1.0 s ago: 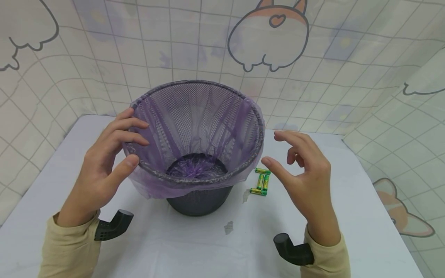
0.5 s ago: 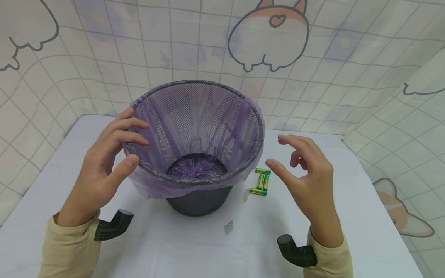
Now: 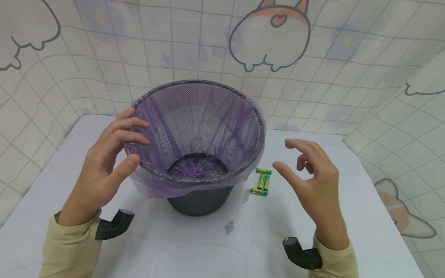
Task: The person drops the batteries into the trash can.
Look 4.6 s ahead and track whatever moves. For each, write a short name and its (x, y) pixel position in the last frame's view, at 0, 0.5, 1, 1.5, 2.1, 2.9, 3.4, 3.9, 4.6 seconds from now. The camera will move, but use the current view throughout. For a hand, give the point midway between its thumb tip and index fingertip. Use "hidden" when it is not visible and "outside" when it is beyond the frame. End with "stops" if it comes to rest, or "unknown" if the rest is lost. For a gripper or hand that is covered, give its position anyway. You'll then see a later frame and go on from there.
right hand: (278, 153) (281, 156) (283, 159) (283, 162) (280, 165) (277, 169) (275, 170) (274, 171) (269, 174)

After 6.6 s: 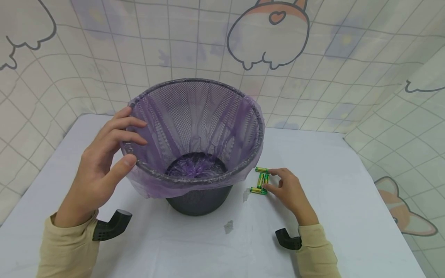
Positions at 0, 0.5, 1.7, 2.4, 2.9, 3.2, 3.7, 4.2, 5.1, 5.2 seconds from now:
green and yellow battery: (266, 180) (266, 180) (269, 183) (270, 183) (271, 183) (271, 182) (273, 180) (274, 179) (274, 173) (274, 173)

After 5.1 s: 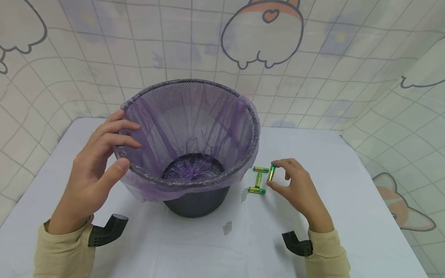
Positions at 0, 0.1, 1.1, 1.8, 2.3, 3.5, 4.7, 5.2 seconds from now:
green and yellow battery: (271, 173) (271, 173) (273, 166) (272, 163) (273, 159) (266, 151) (256, 143) (252, 143)
right hand: (268, 173) (268, 172) (270, 168) (269, 164) (271, 161) (266, 153) (255, 144) (252, 144)

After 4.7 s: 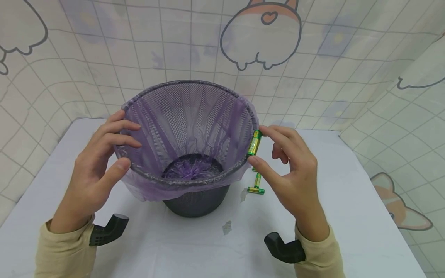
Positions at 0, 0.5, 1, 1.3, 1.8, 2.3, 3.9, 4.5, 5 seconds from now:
green and yellow battery: (254, 143) (251, 143) (230, 159) hidden hidden hidden hidden hidden hidden
right hand: (254, 143) (251, 144) (251, 144) (256, 145) (262, 150) (266, 154) (266, 165) (266, 166) (263, 168)

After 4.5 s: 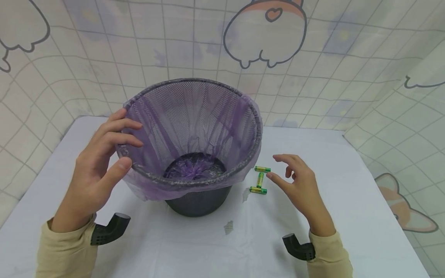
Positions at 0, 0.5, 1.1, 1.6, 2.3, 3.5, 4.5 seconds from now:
right hand: (269, 166) (266, 168) (263, 170) (262, 172) (260, 175) stops

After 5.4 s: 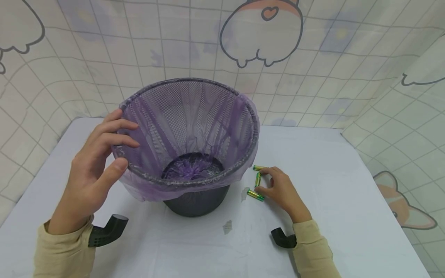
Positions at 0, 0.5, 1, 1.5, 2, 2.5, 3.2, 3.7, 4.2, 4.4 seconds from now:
green and yellow battery: (258, 179) (258, 179) (259, 177) (259, 176) (261, 174) (261, 171) (263, 167) (265, 165) (269, 161) (271, 160)
right hand: (256, 179) (256, 179) (256, 177) (257, 175) (258, 173) (258, 171) (260, 168) (263, 166) (267, 164) (269, 162)

